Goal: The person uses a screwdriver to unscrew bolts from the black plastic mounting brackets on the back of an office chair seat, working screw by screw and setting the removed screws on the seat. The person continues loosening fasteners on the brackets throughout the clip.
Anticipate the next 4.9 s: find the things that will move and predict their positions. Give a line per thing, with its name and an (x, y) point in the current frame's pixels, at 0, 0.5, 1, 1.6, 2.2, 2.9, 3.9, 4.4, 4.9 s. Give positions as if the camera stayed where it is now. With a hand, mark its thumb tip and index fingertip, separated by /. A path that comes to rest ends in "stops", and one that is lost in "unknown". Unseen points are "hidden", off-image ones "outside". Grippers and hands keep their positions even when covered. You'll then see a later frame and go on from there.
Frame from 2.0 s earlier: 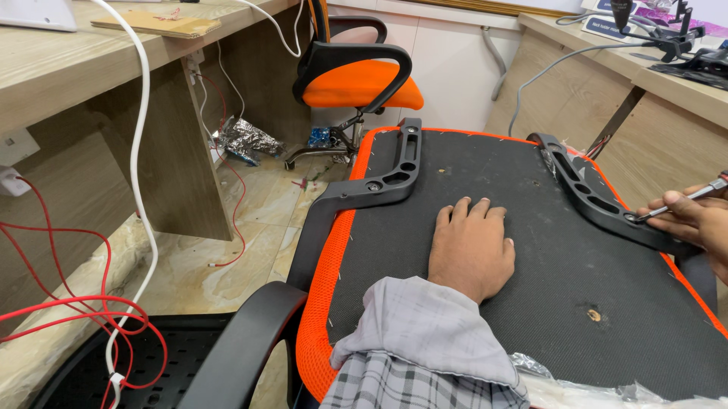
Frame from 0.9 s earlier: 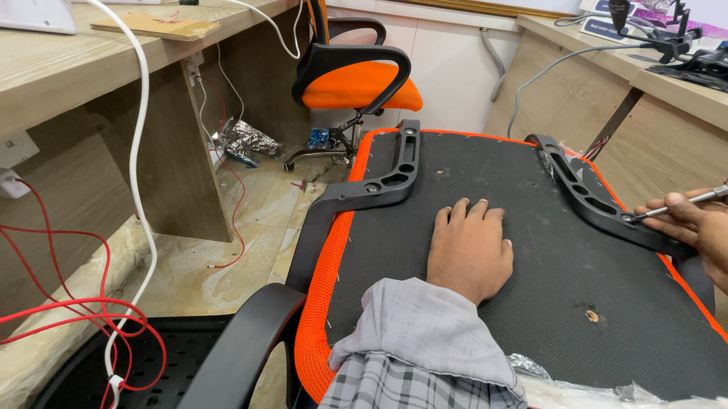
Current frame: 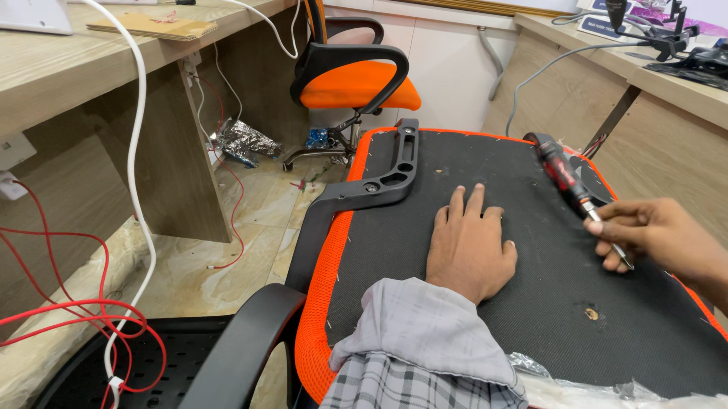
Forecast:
red and black screwdriver: (578, 198) (540, 222) stops
dark metal bolt: hidden hidden (625, 214) (625, 214) (613, 210) (616, 210) (627, 213) (639, 221) hidden
right hand: (597, 226)/(592, 226) (619, 216)/(608, 218) (635, 217)/(635, 211) (632, 212)/(635, 218) (618, 211)/(636, 225) (618, 211)/(632, 221) (627, 219)/(644, 223) (643, 224)/(645, 225) (548, 213)/(539, 196)

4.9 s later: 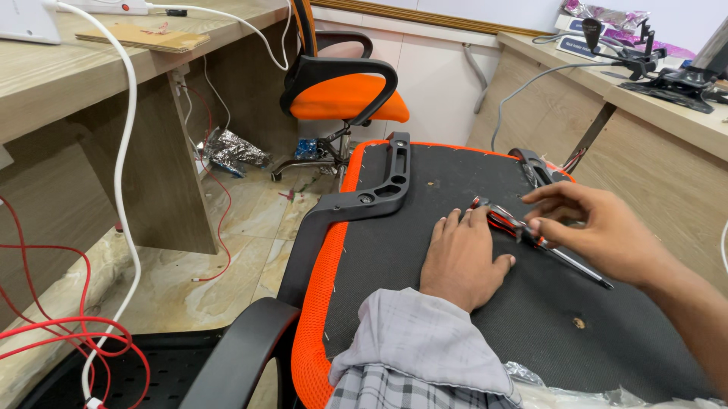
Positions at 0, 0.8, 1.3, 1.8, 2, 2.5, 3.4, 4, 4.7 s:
red and black screwdriver: (529, 234) (529, 234) (528, 234) (534, 226) (539, 216) (598, 182) (607, 201) stops
left hand: (508, 260)/(480, 214) (479, 251)/(486, 229) (480, 241)/(480, 213) (473, 241)/(476, 229) (475, 247)/(481, 223) (513, 232)/(490, 182) (390, 205)/(380, 191) (394, 206)/(357, 183) (384, 218)/(358, 198)
right hand: (538, 225)/(529, 208) (513, 255)/(511, 248) (529, 256)/(532, 228) (543, 236)/(542, 218) (555, 234)/(555, 222) (592, 209)/(575, 198) (563, 228)/(561, 211) (561, 230)/(560, 216) (561, 231)/(557, 216)

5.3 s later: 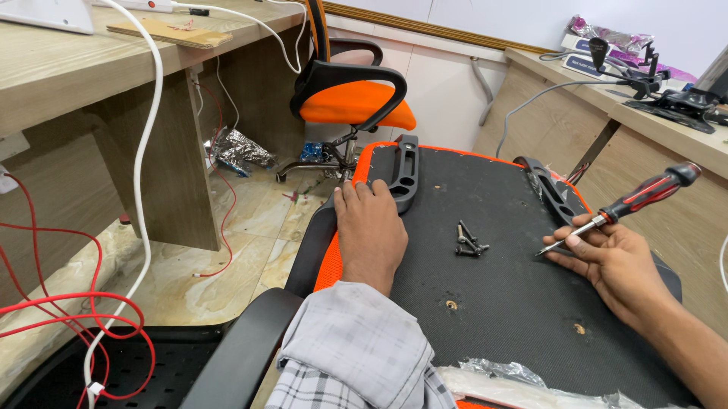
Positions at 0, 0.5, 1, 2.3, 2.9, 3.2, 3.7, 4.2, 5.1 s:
red and black screwdriver: (615, 211) (610, 213) (609, 218) (431, 137) (418, 139) (411, 135) (406, 138) (400, 143) (397, 124)
left hand: (387, 212)/(375, 196) (391, 212)/(371, 193) (393, 214)/(379, 200) (382, 191)/(374, 187) (382, 189)/(375, 189) (385, 188)/(376, 191) stops
right hand: (575, 236)/(571, 224) (573, 238)/(567, 230) (575, 244)/(573, 234) (408, 171)/(411, 162) (396, 175)/(402, 165) (394, 175)/(398, 162) (391, 177)/(395, 165) (387, 178)/(390, 167) (401, 62)/(407, 92)

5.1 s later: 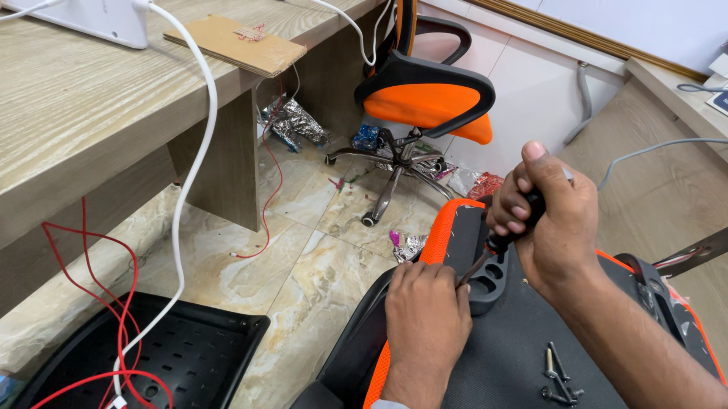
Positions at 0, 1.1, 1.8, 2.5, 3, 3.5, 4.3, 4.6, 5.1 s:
red and black screwdriver: (505, 231) (485, 223) (489, 220) (514, 223) (506, 218) (481, 222) (519, 230) (515, 224) (514, 222)
left hand: (466, 286)/(450, 289) (457, 281)/(442, 284) (465, 281)/(449, 285) (482, 286)/(465, 287) (464, 286)/(446, 284) (458, 286)/(440, 288) (481, 286)/(462, 285) (486, 286)/(467, 285) (488, 285)/(469, 282)
right hand: (537, 151)/(531, 191) (559, 158)/(485, 160) (498, 231)/(481, 213) (493, 262)/(486, 246) (477, 261)/(467, 245) (466, 261)/(461, 247) (484, 264)/(487, 253) (498, 262)/(491, 247) (493, 261)/(491, 243)

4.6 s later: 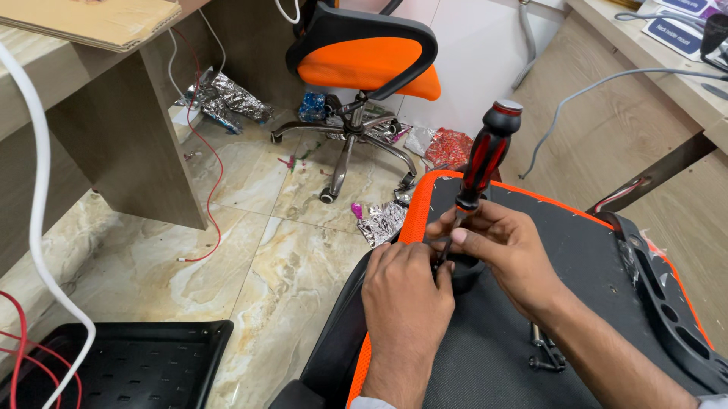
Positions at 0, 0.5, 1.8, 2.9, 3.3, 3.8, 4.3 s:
right hand: (456, 237)/(448, 221) (451, 236)/(448, 215) (459, 238)/(450, 215) (441, 236)/(447, 220) (453, 232)/(447, 211) (444, 232)/(444, 215) (446, 231)/(445, 212)

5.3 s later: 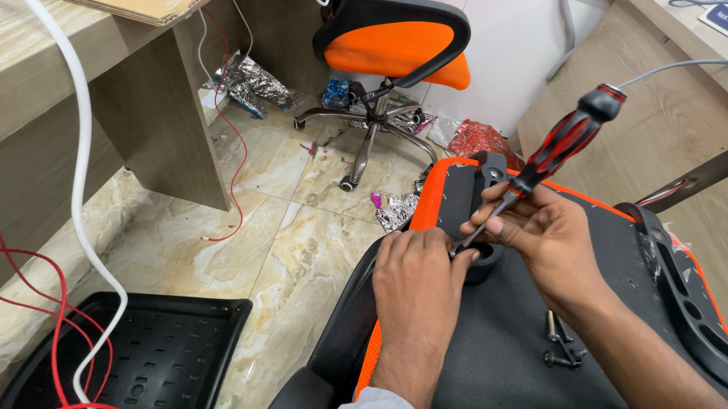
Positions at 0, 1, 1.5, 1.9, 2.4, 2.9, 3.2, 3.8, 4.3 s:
red and black screwdriver: (528, 180) (690, 333) outside outside outside outside outside outside outside
left hand: (474, 255)/(442, 253) (608, 394)/(573, 324) outside/(632, 358) (629, 395)/(637, 375) (613, 396)/(592, 365) (603, 397)/(605, 390) (615, 398)/(619, 388) (661, 402)/(639, 382) (609, 374)/(616, 359)
right hand: (490, 219)/(487, 196) (636, 326)/(610, 329) (695, 331)/(668, 326) outside/(701, 337) outside/(725, 340) outside/(709, 341) outside/(706, 328) (634, 367)/(645, 328) (633, 402)/(643, 347)

